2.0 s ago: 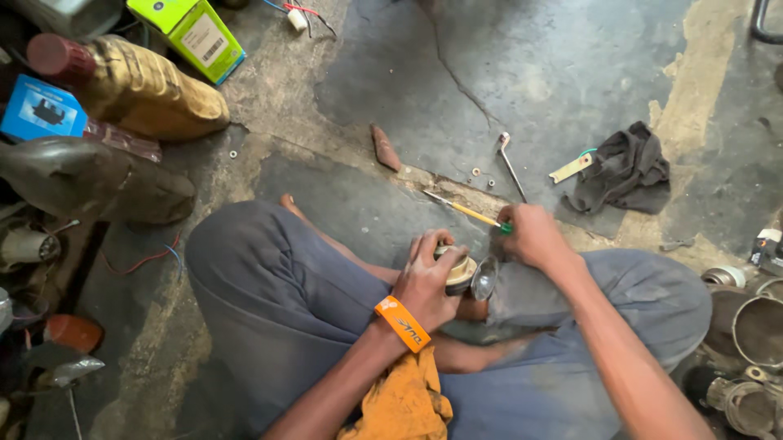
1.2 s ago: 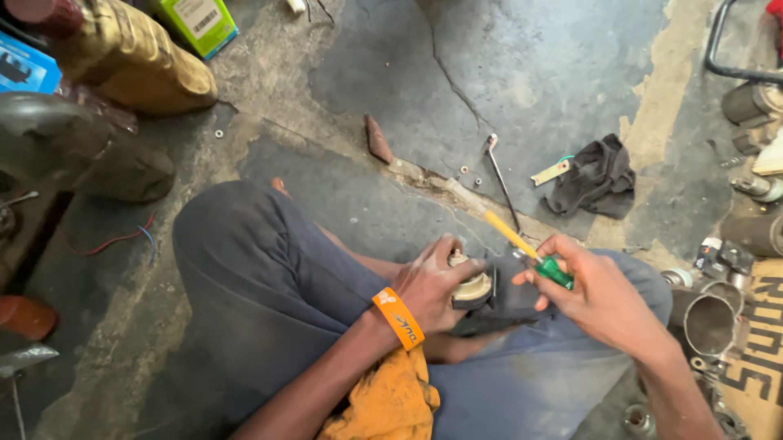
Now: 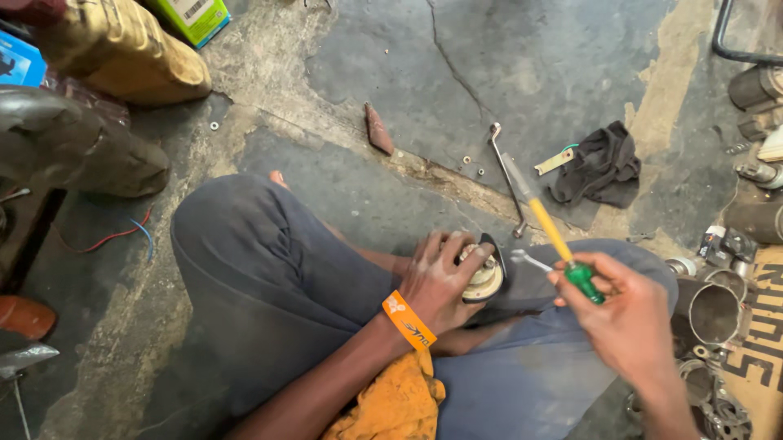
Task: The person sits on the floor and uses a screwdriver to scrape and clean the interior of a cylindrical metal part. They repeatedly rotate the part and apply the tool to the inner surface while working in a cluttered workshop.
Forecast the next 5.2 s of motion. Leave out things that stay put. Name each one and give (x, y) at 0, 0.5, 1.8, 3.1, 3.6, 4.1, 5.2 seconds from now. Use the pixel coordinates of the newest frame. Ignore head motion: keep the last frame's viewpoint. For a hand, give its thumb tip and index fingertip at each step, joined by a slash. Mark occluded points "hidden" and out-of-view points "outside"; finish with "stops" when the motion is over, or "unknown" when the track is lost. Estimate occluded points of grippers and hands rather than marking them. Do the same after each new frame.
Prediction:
yellow screwdriver with green handle: (552, 232) (518, 231) (501, 237) (502, 236) (522, 259) (513, 256) (482, 241)
small silver wrench: (540, 265) (530, 272) (527, 272) (523, 265) (519, 287) (523, 277) hidden
left hand: (481, 300)/(491, 247) (482, 297)/(506, 260) (485, 300)/(512, 265) (494, 296)/(498, 249) (494, 307)/(503, 263) (488, 311)/(508, 265) (498, 310)/(510, 266)
right hand: (558, 281)/(561, 263) (549, 272)/(547, 250) (536, 276)/(535, 271) (534, 278)/(533, 259) (530, 303)/(535, 297) (546, 298)/(553, 280) (542, 271)/(529, 242)

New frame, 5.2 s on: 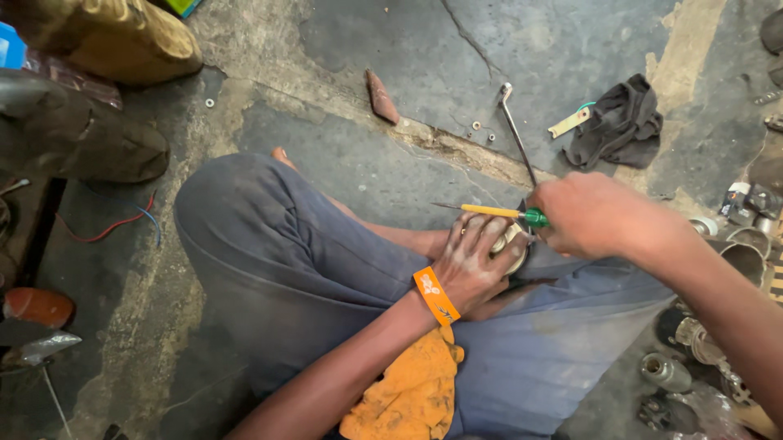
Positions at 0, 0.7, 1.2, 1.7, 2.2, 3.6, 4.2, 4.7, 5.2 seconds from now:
yellow screwdriver with green handle: (493, 211) (500, 201) (502, 188) (594, 166) (579, 151) (553, 174) (527, 175) (512, 169) (506, 178)
round black and metal horn part: (504, 244) (511, 240) (509, 236) (510, 231) stops
left hand: (513, 281)/(525, 235) (516, 253)/(530, 228) (513, 258)/(525, 222) (518, 262)/(527, 215) (527, 257)/(530, 215) (524, 251)/(537, 222) (526, 249)/(538, 223) (523, 248)/(534, 220) (523, 260)/(533, 224)
right hand: (558, 239)/(544, 209) (551, 223)/(558, 225) (553, 212)/(546, 194) (574, 216)/(574, 207) (578, 205)/(575, 198) (583, 224)/(579, 208) (573, 223)/(582, 207) (563, 208)/(582, 203) (556, 209)/(568, 202)

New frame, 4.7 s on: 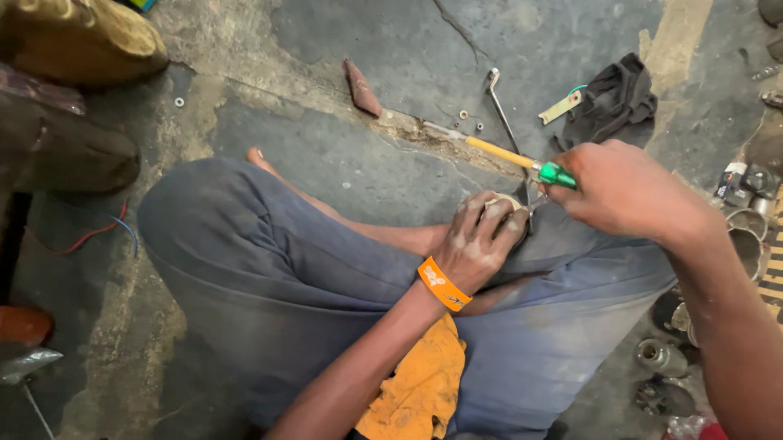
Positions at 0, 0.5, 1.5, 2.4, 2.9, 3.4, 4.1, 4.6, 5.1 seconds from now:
yellow screwdriver with green handle: (502, 153) (495, 163) (588, 277) (530, 295) (535, 292) (549, 282) (544, 288) (541, 287) (559, 278)
round black and metal horn part: (503, 220) (502, 218) (476, 229) (473, 236) stops
small silver wrench: (538, 200) (536, 202) (476, 179) (487, 185) (494, 186) (485, 187) stops
left hand: (512, 237)/(523, 207) (512, 249)/(522, 212) (483, 226)/(469, 202) (487, 239)/(479, 209) (487, 242)/(485, 209) (484, 241)/(480, 209) (483, 245)/(482, 210) (480, 248)/(480, 213) (474, 249)/(479, 208)
right hand: (555, 193)/(575, 188) (546, 195)/(560, 187) (622, 348)/(620, 310) (571, 355)/(556, 328) (585, 335)/(557, 315) (579, 324)/(563, 300) (584, 324)/(562, 307) (574, 327)/(558, 305) (583, 321)/(573, 283)

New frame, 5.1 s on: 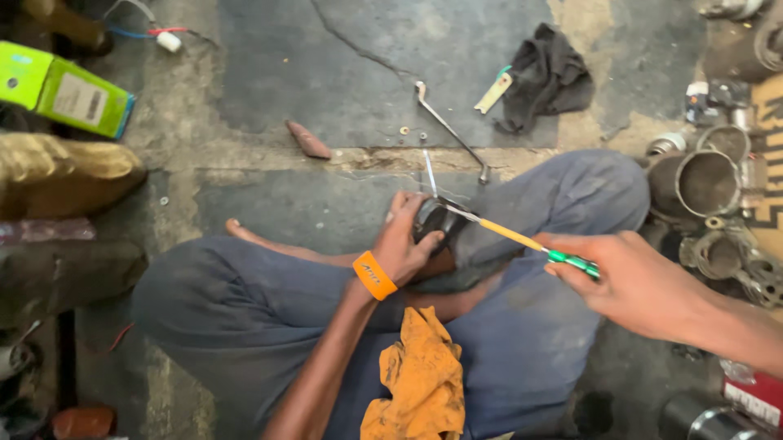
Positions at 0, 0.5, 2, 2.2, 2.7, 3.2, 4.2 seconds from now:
yellow screwdriver with green handle: (516, 237) (510, 240) (520, 253) (520, 243) (517, 280) (508, 266) (478, 176)
round black and metal horn part: (438, 224) (435, 231) (446, 233) (441, 231) (446, 238) (444, 242) (428, 212)
small silver wrench: (431, 175) (423, 183) (422, 186) (421, 185) (428, 189) (492, 217) (659, 291)
left hand: (438, 234)/(430, 196) (434, 240)/(425, 201) (454, 235)/(437, 210) (449, 237)/(432, 210) (452, 245)/(438, 213) (447, 241)/(440, 206) (399, 185)/(417, 180)
right hand: (547, 271)/(534, 237) (588, 281)/(534, 232) (560, 278)/(546, 262) (556, 279)/(539, 247) (554, 308)/(530, 299) (537, 295)/(523, 275) (463, 209)/(464, 201)

